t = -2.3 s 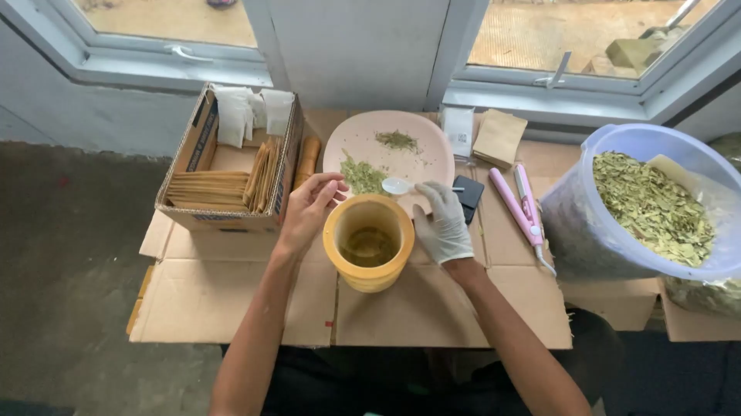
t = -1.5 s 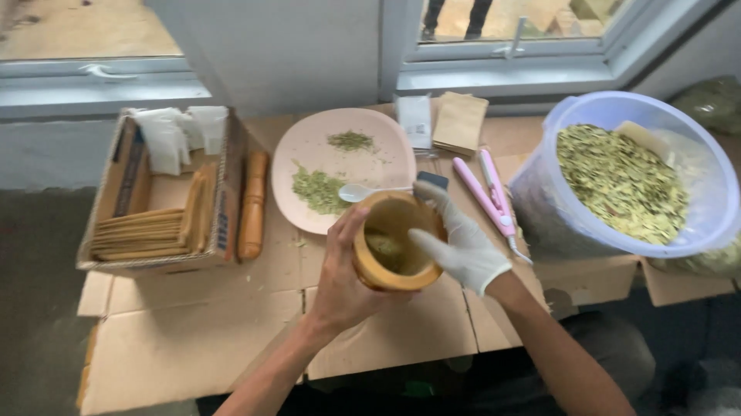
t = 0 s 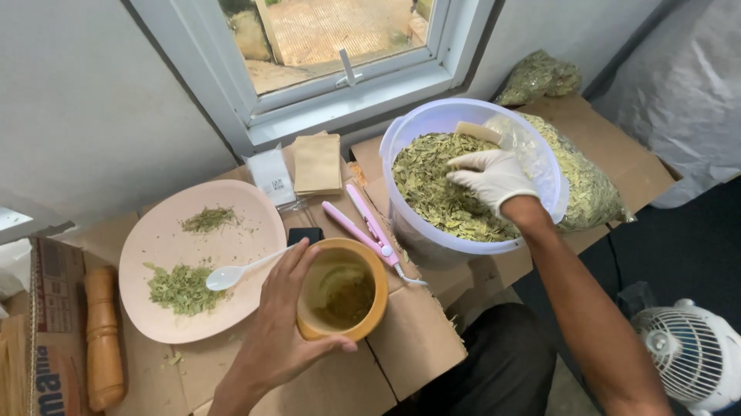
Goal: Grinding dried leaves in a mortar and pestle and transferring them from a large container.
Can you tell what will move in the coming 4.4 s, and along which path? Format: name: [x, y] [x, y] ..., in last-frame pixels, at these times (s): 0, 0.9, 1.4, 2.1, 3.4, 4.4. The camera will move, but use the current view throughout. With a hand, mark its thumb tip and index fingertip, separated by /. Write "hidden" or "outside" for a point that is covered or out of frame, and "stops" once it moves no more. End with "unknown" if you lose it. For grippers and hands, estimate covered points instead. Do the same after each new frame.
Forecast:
wooden mortar: [342, 291] [370, 274] stops
left hand: [357, 347]/[315, 246] [400, 297]/[348, 201] [392, 284]/[356, 206] [390, 288]/[358, 215] [390, 279]/[355, 203] [391, 279]/[354, 205]
right hand: [450, 177]/[444, 166] [388, 242]/[371, 211] [453, 187]/[448, 169] [449, 182]/[437, 181] [419, 198]/[412, 177] [372, 253]/[355, 243]

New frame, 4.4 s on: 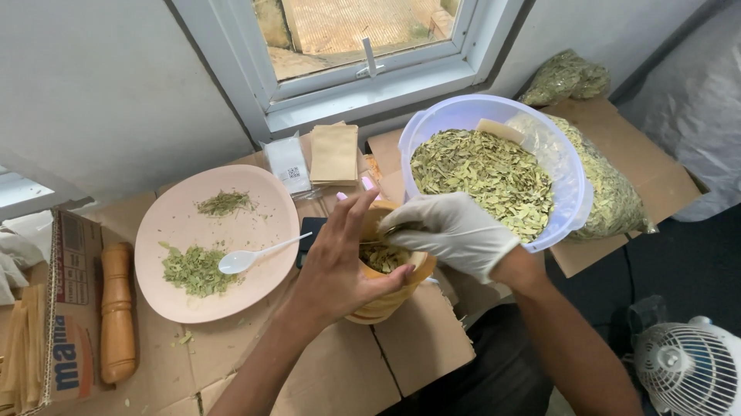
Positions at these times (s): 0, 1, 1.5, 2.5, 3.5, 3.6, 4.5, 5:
left hand: [410, 270]/[379, 192] [404, 271]/[378, 195] [402, 273]/[376, 199] [410, 269]/[382, 195] [399, 316]/[365, 214] [399, 318]/[364, 216] [402, 310]/[367, 210] [411, 306]/[372, 209]
right hand: [393, 242]/[376, 231] [445, 185]/[447, 193] [437, 185]/[428, 166] [433, 195]/[424, 185] [405, 223]/[398, 216] [453, 180]/[445, 175] [471, 189]/[457, 188] [393, 245]/[379, 222]

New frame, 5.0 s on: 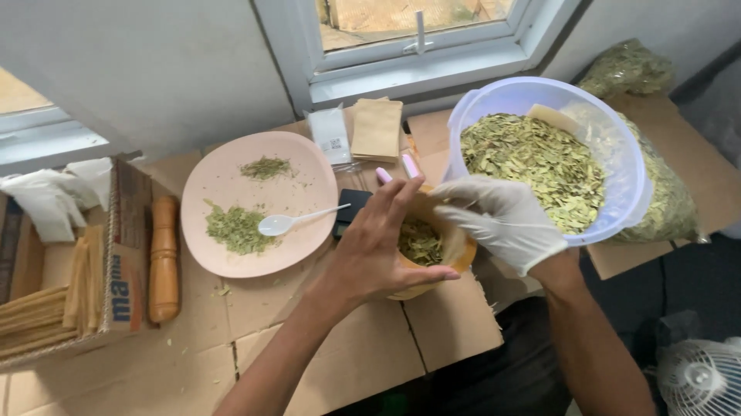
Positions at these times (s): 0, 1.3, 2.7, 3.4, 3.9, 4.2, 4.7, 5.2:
wooden mortar: [426, 242] [235, 319] [254, 307] [254, 307] [254, 307] [247, 310] [296, 298] [289, 311]
wooden pestle: [164, 258] [164, 258] [167, 235] [215, 206] [256, 223] [229, 274] [268, 279] [270, 282]
left hand: [453, 279]/[425, 179] [160, 368]/[171, 303] [180, 261]/[141, 211] [176, 252]/[154, 203] [232, 288]/[210, 219] [182, 289]/[207, 250] [238, 251]/[260, 254] [226, 249]/[276, 260]
right hand: [442, 217]/[428, 195] [206, 294]/[205, 260] [194, 199]/[161, 175] [231, 186]/[209, 136] [250, 211]/[233, 148] [221, 250]/[209, 194] [250, 267]/[244, 236] [252, 257]/[254, 248]

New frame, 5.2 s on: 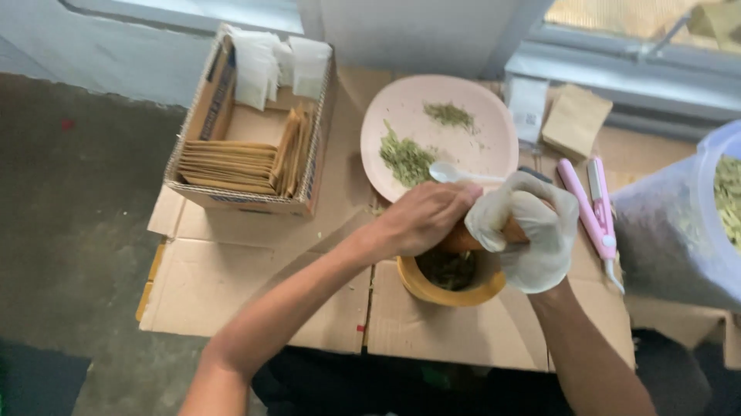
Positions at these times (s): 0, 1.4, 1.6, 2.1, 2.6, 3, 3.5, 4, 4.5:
wooden mortar: [452, 263] [444, 242] [440, 239] [441, 239] [444, 245] [435, 248] [439, 245] [436, 244] [441, 245]
wooden pestle: [480, 232] [482, 226] [483, 237] [487, 229] [478, 228] [469, 238] [476, 226] [468, 219] [464, 227]
left hand: [477, 186]/[487, 214] [454, 301]/[452, 178] [450, 299]/[450, 178] [451, 301]/[444, 174] [456, 305]/[447, 182] [459, 303]/[452, 191] [460, 305]/[452, 198] [458, 302]/[448, 188] [457, 303]/[446, 185]
right hand: [489, 203]/[483, 195] [465, 183]/[458, 219] [497, 175]/[480, 207] [511, 165]/[494, 210] [489, 163]/[486, 219] [478, 169]/[488, 232] [436, 171]/[438, 215] [436, 170]/[438, 213] [442, 174]/[443, 217]

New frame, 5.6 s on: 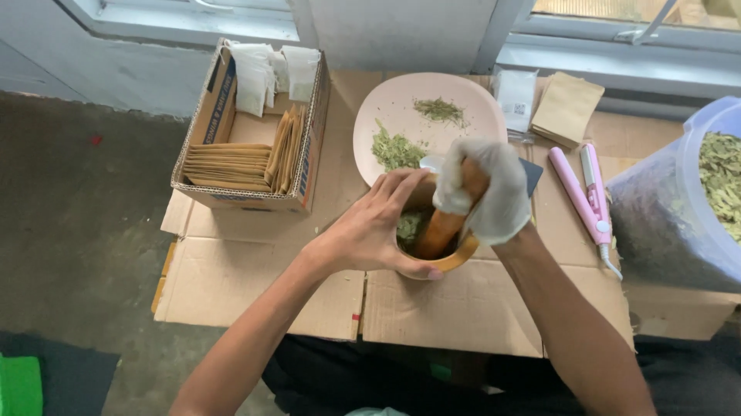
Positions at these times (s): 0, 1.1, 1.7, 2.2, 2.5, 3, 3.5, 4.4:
wooden pestle: [452, 210] [436, 207] [437, 199] [436, 204] [460, 215] [453, 198] [449, 199] [434, 203]
left hand: [437, 284]/[429, 173] [436, 282]/[430, 176] [436, 286]/[427, 177] [446, 285]/[417, 171] [445, 289]/[448, 172] [444, 283]/[434, 151] [448, 284]/[436, 152] [449, 282]/[439, 157]
right hand: [429, 157]/[434, 199] [408, 145]/[413, 193] [411, 151]/[417, 201] [407, 150]/[410, 201] [441, 167]/[443, 219] [439, 163]/[438, 213] [431, 158]/[428, 210] [425, 159]/[422, 213]

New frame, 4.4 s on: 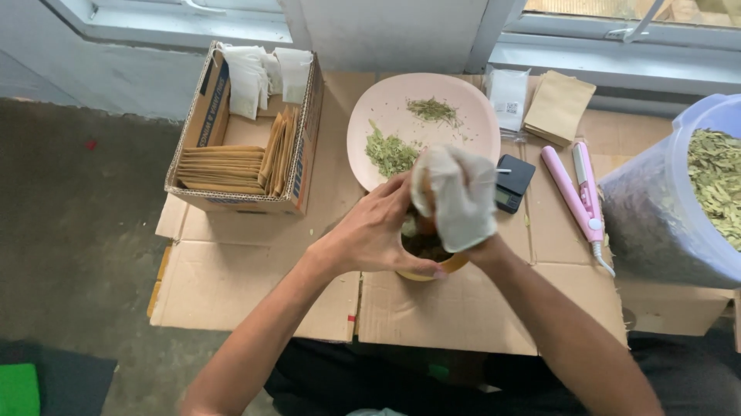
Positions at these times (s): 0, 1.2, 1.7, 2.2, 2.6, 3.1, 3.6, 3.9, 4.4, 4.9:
wooden pestle: [427, 206] [460, 226] [451, 218] [454, 223] [449, 231] [438, 220] [440, 221] [440, 224] [443, 224] [446, 219]
right hand: [417, 163]/[416, 216] [456, 175]/[444, 216] [445, 160]/[433, 198] [453, 173]/[447, 215] [432, 174]/[439, 218] [410, 177]/[421, 223] [418, 159]/[424, 211] [422, 164]/[434, 222] [422, 168]/[433, 222] [429, 164]/[437, 209]

